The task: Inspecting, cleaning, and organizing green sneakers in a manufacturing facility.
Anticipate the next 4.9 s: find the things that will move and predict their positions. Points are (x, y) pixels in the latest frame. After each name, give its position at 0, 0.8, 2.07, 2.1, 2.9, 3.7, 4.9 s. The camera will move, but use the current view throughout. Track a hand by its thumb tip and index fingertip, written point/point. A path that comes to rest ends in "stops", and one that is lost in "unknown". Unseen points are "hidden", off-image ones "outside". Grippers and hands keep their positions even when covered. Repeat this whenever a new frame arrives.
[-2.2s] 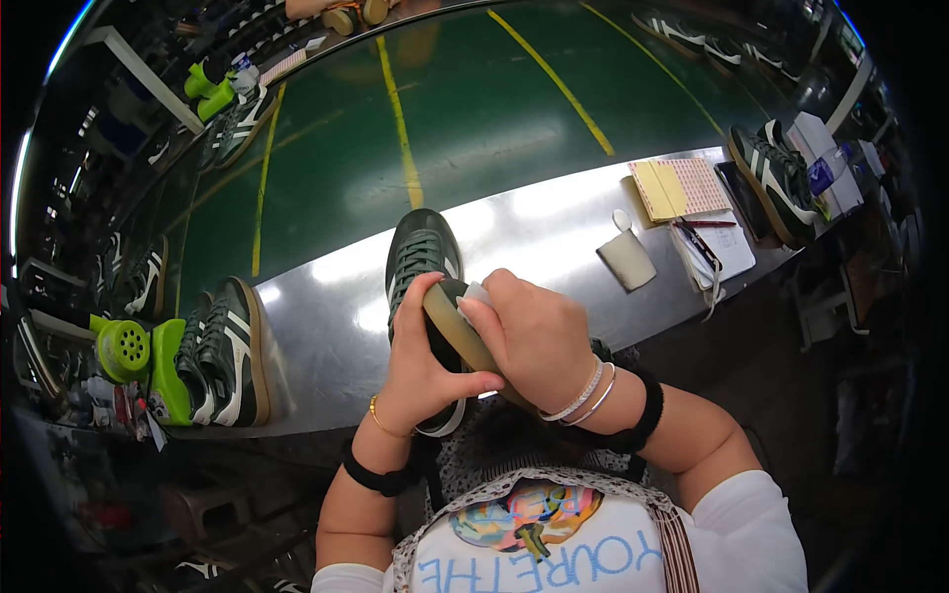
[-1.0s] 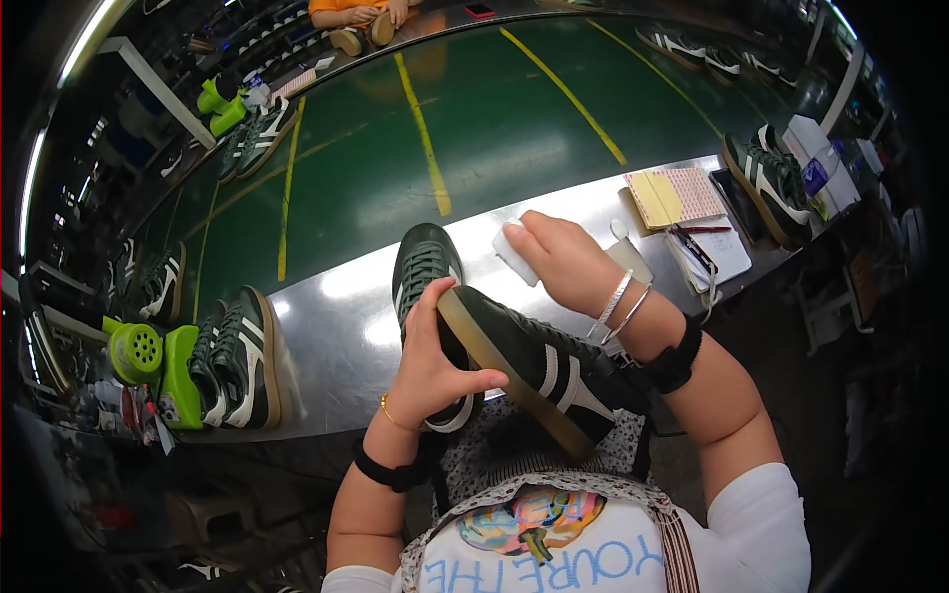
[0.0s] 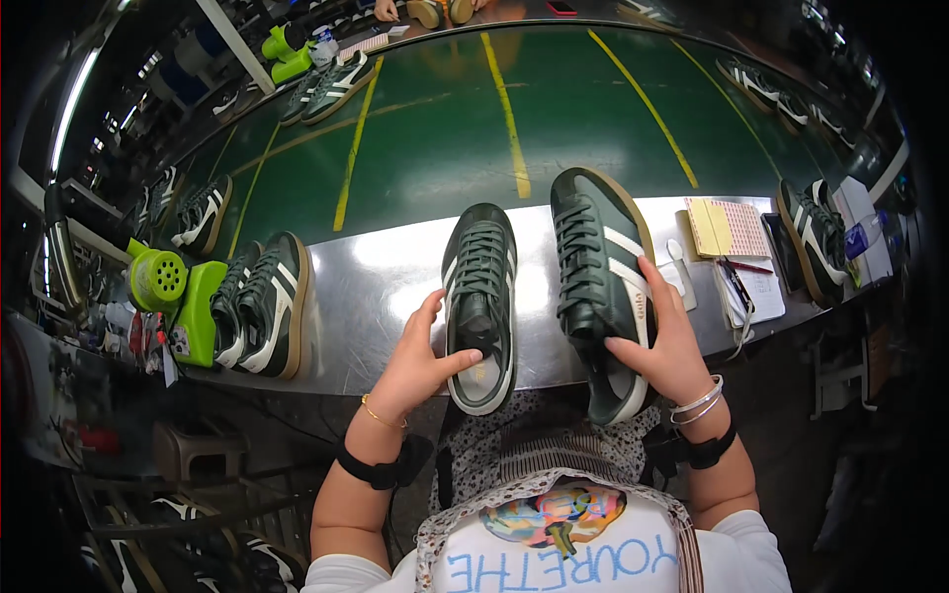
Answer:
green sneaker with white stripes: (479, 308) (477, 313) (493, 278) (496, 276) (484, 308) (490, 291) (538, 221)
green sneaker with white stripes: (602, 289) (592, 311) (582, 273) (584, 272) (607, 302) (600, 282) (577, 192)
left hand: (466, 344)/(444, 289) (430, 315)/(427, 296) (468, 283)/(506, 264) (470, 283)/(506, 263) (423, 344)/(491, 320) (431, 315)/(501, 304) (469, 342)/(471, 325)
right hand: (616, 347)/(638, 266) (665, 287)/(644, 283) (624, 266)/(578, 259) (624, 267)/(578, 259) (650, 335)/(578, 309) (647, 322)/(576, 305) (616, 294)/(611, 254)

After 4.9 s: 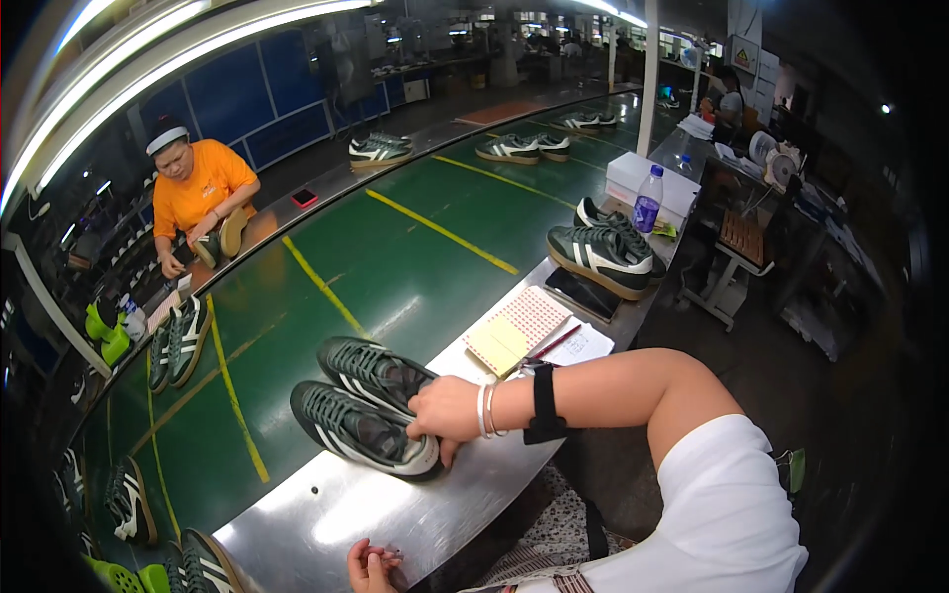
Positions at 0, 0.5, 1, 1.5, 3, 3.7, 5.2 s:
green sneaker with white stripes: (363, 430) (434, 239) stops
green sneaker with white stripes: (383, 380) (464, 216) stops
green sneaker with white stripes: hidden hidden hidden hidden (367, 523) (337, 558) (335, 558)
green sneaker with white stripes: hidden hidden hidden hidden (393, 441) (376, 473) (399, 525)
left hand: (372, 555)/(366, 541) (442, 542)/(450, 528) (450, 435)/(459, 429) (455, 313)/(460, 316) (356, 578)/(327, 553) (332, 543)/(324, 512) (357, 484)/(357, 465)
right hand: (451, 456)/(426, 430) (619, 282)/(617, 240) (862, 464)/(871, 457) unknown

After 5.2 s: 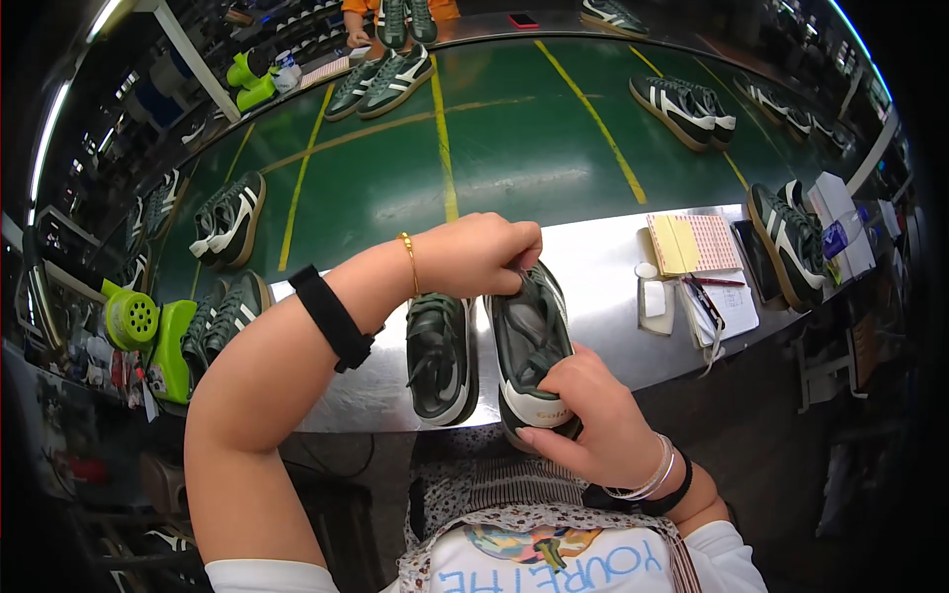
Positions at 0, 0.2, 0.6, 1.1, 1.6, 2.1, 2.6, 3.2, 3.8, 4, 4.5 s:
green sneaker with white stripes: (440, 353) (440, 353) (440, 353) (522, 355) hidden hidden hidden hidden hidden hidden hidden
green sneaker with white stripes: (532, 348) (539, 344) (513, 325) (584, 324) hidden hidden hidden hidden hidden hidden hidden
green sneaker with white stripes: (212, 222) (212, 222) (212, 222) (212, 222) (212, 222) (212, 222) (212, 222) (208, 236) (280, 240) (326, 300) (407, 354)
green sneaker with white stripes: (239, 221) (239, 221) (239, 221) (239, 221) (239, 221) (239, 221) (239, 221) (248, 214) (327, 199) (405, 264) (487, 329)
left hand: (509, 285)/(521, 266) (511, 271)/(516, 250) (415, 295)/(413, 280) (427, 435)/(445, 434) (455, 349)/(466, 358) (406, 384)/(420, 396) (423, 430)/(440, 433) (261, 256)/(241, 228) (337, 215)/(329, 208) (420, 309)/(408, 283) (421, 401)/(381, 351)
right hand: (529, 438)/(540, 398) (535, 429)/(547, 389) (503, 445)/(504, 408) (534, 433)/(548, 382) (795, 560)/(808, 558) (794, 575)/(806, 569) (798, 410)/(816, 387) (517, 377)/(545, 350) (531, 352)/(539, 335) (525, 310)/(526, 290) (516, 373)/(523, 309)

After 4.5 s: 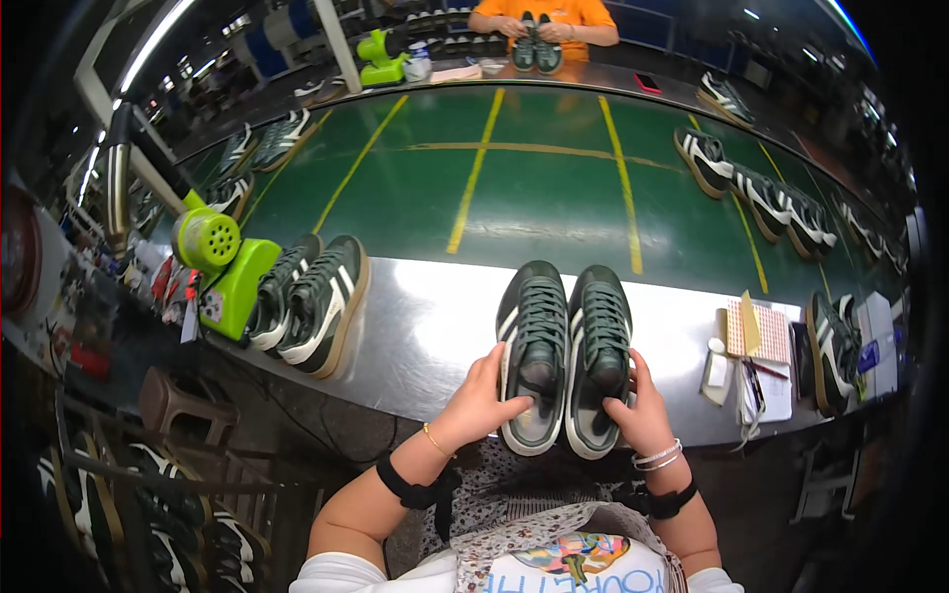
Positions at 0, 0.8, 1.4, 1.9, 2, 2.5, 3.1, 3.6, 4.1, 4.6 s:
green sneaker with white stripes: (534, 356) (530, 362) (527, 357) (542, 337) (539, 340) (530, 360) (520, 340) (559, 334) (559, 341) (561, 329)
green sneaker with white stripes: (598, 359) (615, 378) (620, 370) (627, 350) (626, 355) (629, 375) (645, 363) (633, 347) (622, 345) (622, 345)
left hand: (525, 403)/(499, 347) (506, 404)/(522, 386) (503, 399)/(519, 382) (515, 407)/(514, 340) (517, 407)/(527, 348) (509, 372)/(509, 343) (483, 332)/(522, 332) (517, 334)/(557, 328) (551, 360)/(555, 313) (568, 352)/(577, 341)
right hand: (611, 404)/(633, 351) (617, 414)/(609, 391) (622, 417)/(610, 394) (622, 428)/(652, 362) (618, 426)/(638, 367) (659, 381)/(655, 362) (679, 360)/(651, 349) (660, 349)/(624, 337) (603, 394)/(616, 358) (530, 433)/(545, 418)

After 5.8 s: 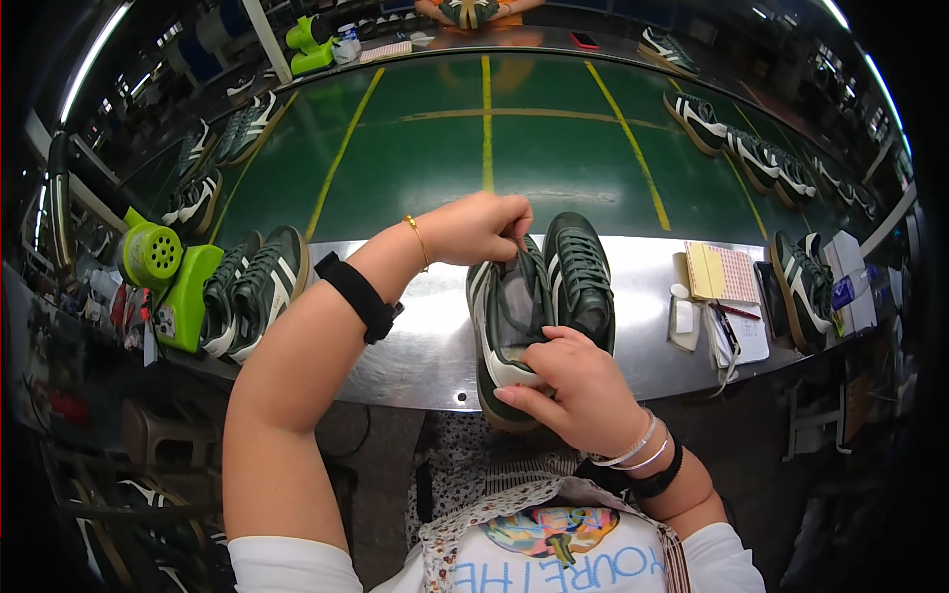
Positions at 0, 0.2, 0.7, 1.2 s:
green sneaker with white stripes: (510, 329) (510, 313) stops
green sneaker with white stripes: (578, 296) (578, 296) (590, 313) (594, 321)
left hand: (505, 250)/(508, 232) (503, 272)/(507, 249) (581, 296)/(593, 275) (567, 247)/(571, 228)
right hand: (503, 395)/(536, 386) (507, 406)/(518, 378) (572, 410)/(586, 379) (573, 395)/(593, 360)

